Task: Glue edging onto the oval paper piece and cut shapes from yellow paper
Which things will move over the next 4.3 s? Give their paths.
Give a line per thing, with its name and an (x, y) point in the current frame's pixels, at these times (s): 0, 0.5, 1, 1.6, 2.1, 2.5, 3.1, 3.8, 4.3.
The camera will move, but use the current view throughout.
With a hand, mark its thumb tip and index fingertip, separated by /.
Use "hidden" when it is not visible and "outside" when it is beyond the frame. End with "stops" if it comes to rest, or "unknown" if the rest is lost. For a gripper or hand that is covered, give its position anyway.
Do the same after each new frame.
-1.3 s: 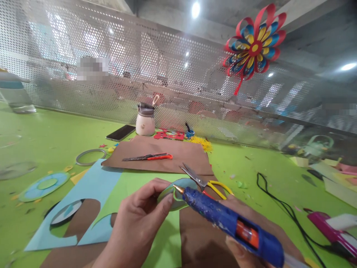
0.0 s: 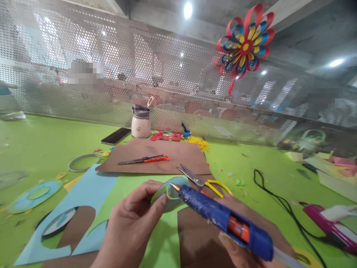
blue hot glue gun: (223, 219) (221, 220) (225, 218) (223, 222) (217, 226) (223, 222) (229, 214) (227, 209) (223, 193)
blue paper oval with green edging: (170, 193) (171, 193) (171, 195) (171, 195) (171, 196) (171, 196) (170, 193) (169, 192) (164, 187)
left hand: (169, 196)/(170, 195) (170, 197)/(171, 193) (171, 198)/(171, 196) (171, 197)/(171, 198) (171, 198)/(174, 197) (173, 198)/(172, 200) (168, 197)/(168, 195) (170, 195)/(169, 195) (164, 188)/(159, 186)
right hand: (218, 226)/(213, 207) (217, 228)/(213, 207) (218, 233)/(212, 207) (213, 236)/(208, 211) (211, 241)/(205, 216) (214, 235)/(207, 209) (220, 227)/(211, 207) (221, 221)/(219, 201) (224, 207)/(219, 204)

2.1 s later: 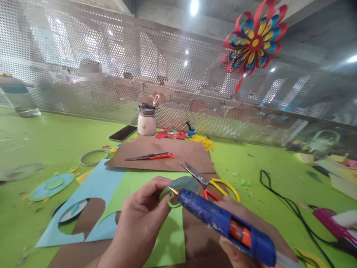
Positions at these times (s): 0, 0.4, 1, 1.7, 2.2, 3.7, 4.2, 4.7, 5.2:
blue hot glue gun: (224, 222) (230, 218) (235, 211) (234, 206) (230, 190) (230, 185) stops
blue paper oval with green edging: (178, 191) (178, 190) (177, 188) (176, 187) (171, 182) (182, 201) stops
left hand: (178, 193)/(181, 192) (180, 193)/(179, 194) (175, 192)/(175, 190) (177, 190)/(176, 190) (172, 182)/(166, 181) (183, 194)/(180, 198) (182, 195)/(183, 195) (184, 194)/(184, 194) (185, 195)/(185, 191)
right hand: (218, 235)/(213, 212) (221, 230)/(214, 205) (226, 223)/(218, 204) (228, 217)/(226, 198) (230, 204)/(225, 201) (184, 190)/(184, 167) (182, 187)/(186, 166) (185, 185)/(186, 167) (186, 185)/(187, 169)

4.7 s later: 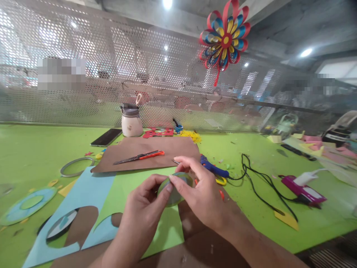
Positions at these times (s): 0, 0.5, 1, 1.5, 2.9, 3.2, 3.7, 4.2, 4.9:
blue paper oval with green edging: (175, 188) (175, 189) (176, 190) (176, 191) (178, 197) (177, 195) (177, 198) (174, 196) (171, 199)
left hand: (175, 184)/(175, 184) (176, 185)/(176, 182) (174, 183)/(173, 186) (174, 183)/(173, 188) (173, 181)/(170, 192) (171, 180)/(169, 191) (175, 182)/(173, 191) (171, 179)/(169, 189) (170, 180)/(170, 189)
right hand: (175, 176)/(175, 161) (176, 175)/(175, 162) (179, 171)/(176, 164) (179, 174)/(177, 164) (177, 177)/(174, 165) (180, 170)/(177, 164) (177, 176)/(174, 168) (181, 169)/(177, 165) (176, 177)/(173, 170)

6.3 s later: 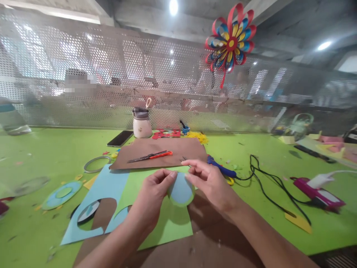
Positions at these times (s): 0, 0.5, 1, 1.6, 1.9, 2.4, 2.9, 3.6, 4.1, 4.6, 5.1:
blue paper oval with green edging: (181, 188) (180, 181) (185, 180) (183, 179) (181, 179) (181, 176) (180, 174) (181, 177) (178, 179) (177, 181) (174, 177)
left hand: (179, 172)/(178, 181) (173, 167)/(174, 174) (174, 171)/(175, 176) (175, 169)/(178, 173) (177, 172)/(179, 172) (177, 174)/(176, 174) (176, 171)/(173, 169) (179, 172)/(177, 169) (175, 173)/(177, 168) (180, 172)/(176, 166) (176, 168)/(175, 166)
right hand: (187, 176)/(182, 166) (198, 167)/(195, 160) (200, 178)/(194, 175) (194, 183)/(188, 179) (193, 179)/(187, 179) (199, 181)/(191, 172) (206, 173)/(198, 158) (196, 188)/(189, 172) (191, 192)/(182, 178) (189, 193)/(181, 177) (221, 162)/(216, 157)

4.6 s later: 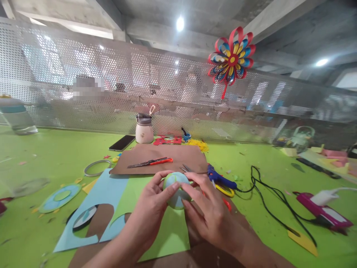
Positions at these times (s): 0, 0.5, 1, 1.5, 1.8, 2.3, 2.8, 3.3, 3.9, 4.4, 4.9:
blue hot glue gun: (221, 179) (221, 179) (216, 176) (208, 171) (193, 181) (187, 181) (189, 179) (193, 180) (194, 181) (198, 180) (199, 179)
blue paper oval with green edging: (177, 189) (174, 185) (169, 181) (169, 183) (170, 184) stops
left hand: (181, 181)/(176, 174) (177, 176)/(175, 173) (172, 173)/(170, 172) (173, 175)/(170, 177) (175, 178)/(172, 178) (177, 180)/(172, 180) stops
right hand: (188, 203)/(181, 186) (222, 172)/(216, 166) (221, 182)/(215, 176) (226, 187)/(215, 180) (209, 201)/(200, 194) (205, 202)/(201, 200) (204, 203)/(199, 195) (206, 204)/(201, 196) (205, 205)/(202, 198) (208, 203)/(204, 202) (207, 202)/(202, 199)

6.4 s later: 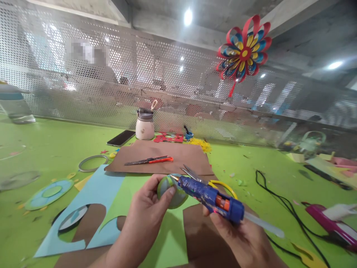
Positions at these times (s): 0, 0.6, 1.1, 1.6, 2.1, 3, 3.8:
blue hot glue gun: (210, 197) (215, 195) (216, 195) stops
blue paper oval with green edging: (172, 191) (172, 190) (171, 188) (169, 186) (168, 185) (166, 184) (166, 183)
left hand: (178, 186)/(175, 183) (177, 185)/(174, 182) (176, 184)/(172, 180) (175, 182)/(171, 180) (173, 180)/(169, 178) (170, 178)/(167, 178) (170, 178)/(167, 177)
right hand: (212, 218)/(208, 206) (216, 212)/(210, 208) (217, 210)/(210, 206) (220, 214)/(213, 207) (220, 213)/(213, 208) (219, 217)/(216, 206) (218, 216)/(214, 208)

